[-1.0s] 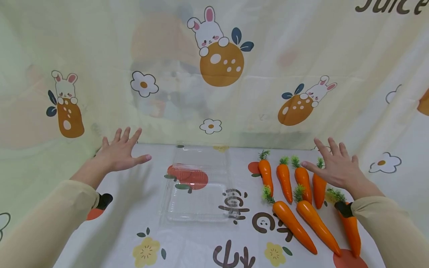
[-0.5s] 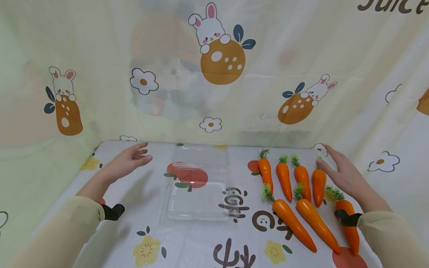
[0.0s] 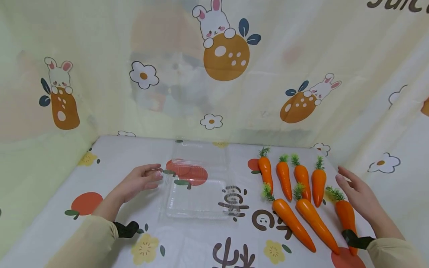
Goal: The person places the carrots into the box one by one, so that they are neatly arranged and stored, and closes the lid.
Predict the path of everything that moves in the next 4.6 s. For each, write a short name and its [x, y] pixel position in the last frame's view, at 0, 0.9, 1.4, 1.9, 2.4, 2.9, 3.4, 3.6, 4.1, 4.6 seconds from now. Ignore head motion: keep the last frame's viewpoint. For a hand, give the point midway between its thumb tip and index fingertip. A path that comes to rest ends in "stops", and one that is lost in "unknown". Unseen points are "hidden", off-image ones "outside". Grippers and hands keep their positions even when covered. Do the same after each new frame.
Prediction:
orange toy carrot: [347, 222] [347, 222] [348, 225] [349, 225] [351, 220] [332, 194] [284, 173] [265, 170] [229, 173] [207, 181]
left hand: [170, 168] [177, 176] stops
right hand: [339, 170] [349, 200] [348, 211] [347, 211] [350, 205] [329, 179] [283, 164] [266, 164] [230, 170] [208, 180]

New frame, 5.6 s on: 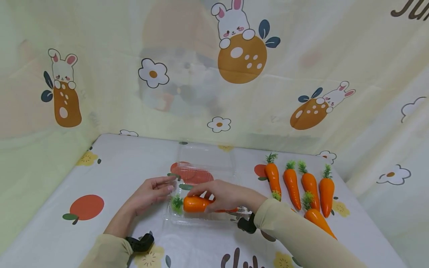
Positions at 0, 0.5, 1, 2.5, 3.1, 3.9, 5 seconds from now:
orange toy carrot: [204, 205] [205, 213] stops
orange toy carrot: [321, 225] [321, 225] [321, 225] [321, 225] [321, 225] [321, 225] [330, 235]
right hand: [204, 203] [205, 210] [204, 211] [235, 189] [292, 190] [333, 214] [325, 222]

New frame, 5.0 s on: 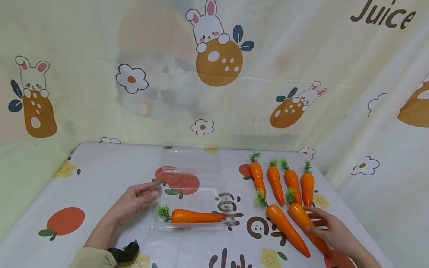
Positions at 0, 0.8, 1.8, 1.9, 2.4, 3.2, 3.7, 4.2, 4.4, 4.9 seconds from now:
orange toy carrot: [306, 226] [314, 219] [285, 180] [280, 179] [250, 176] [208, 186] [193, 194] [191, 200] [191, 201] [192, 204]
right hand: [306, 214] [313, 208] [286, 174] [280, 172] [252, 172] [211, 183] [196, 192] [194, 198] stops

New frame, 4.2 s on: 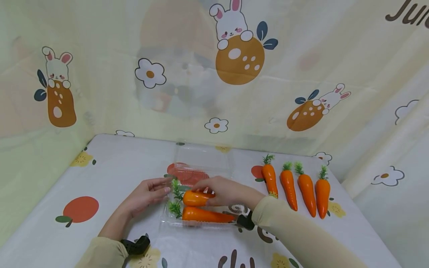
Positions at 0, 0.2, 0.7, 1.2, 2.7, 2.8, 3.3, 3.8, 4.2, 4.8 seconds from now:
right hand: [206, 197] [206, 197] [207, 198] [208, 200] [270, 185] [279, 186] [305, 192] [303, 209] [300, 217] [297, 221]

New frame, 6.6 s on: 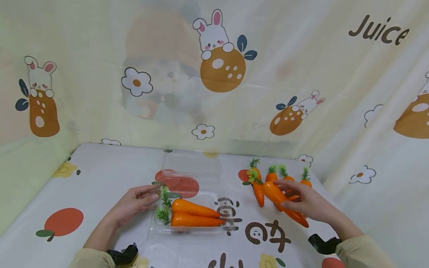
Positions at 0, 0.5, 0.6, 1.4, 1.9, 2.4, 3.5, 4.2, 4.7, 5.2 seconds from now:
orange toy carrot: [282, 201] [258, 187] [254, 187] [217, 186] [201, 188] [196, 193] [193, 197] stops
right hand: [281, 192] [259, 181] [254, 180] [216, 181] [201, 183] [196, 188] [194, 192] [207, 185] [230, 175] [260, 170]

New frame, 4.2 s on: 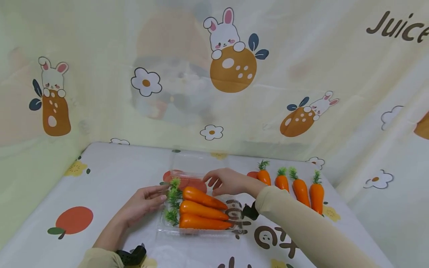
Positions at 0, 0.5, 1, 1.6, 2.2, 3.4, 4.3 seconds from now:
orange toy carrot: [316, 199] [316, 199] [316, 199] [316, 199] [316, 199] [320, 200] [325, 202]
right hand: [215, 187] [239, 177] [270, 172] [308, 174] [323, 179] [322, 193] [326, 193]

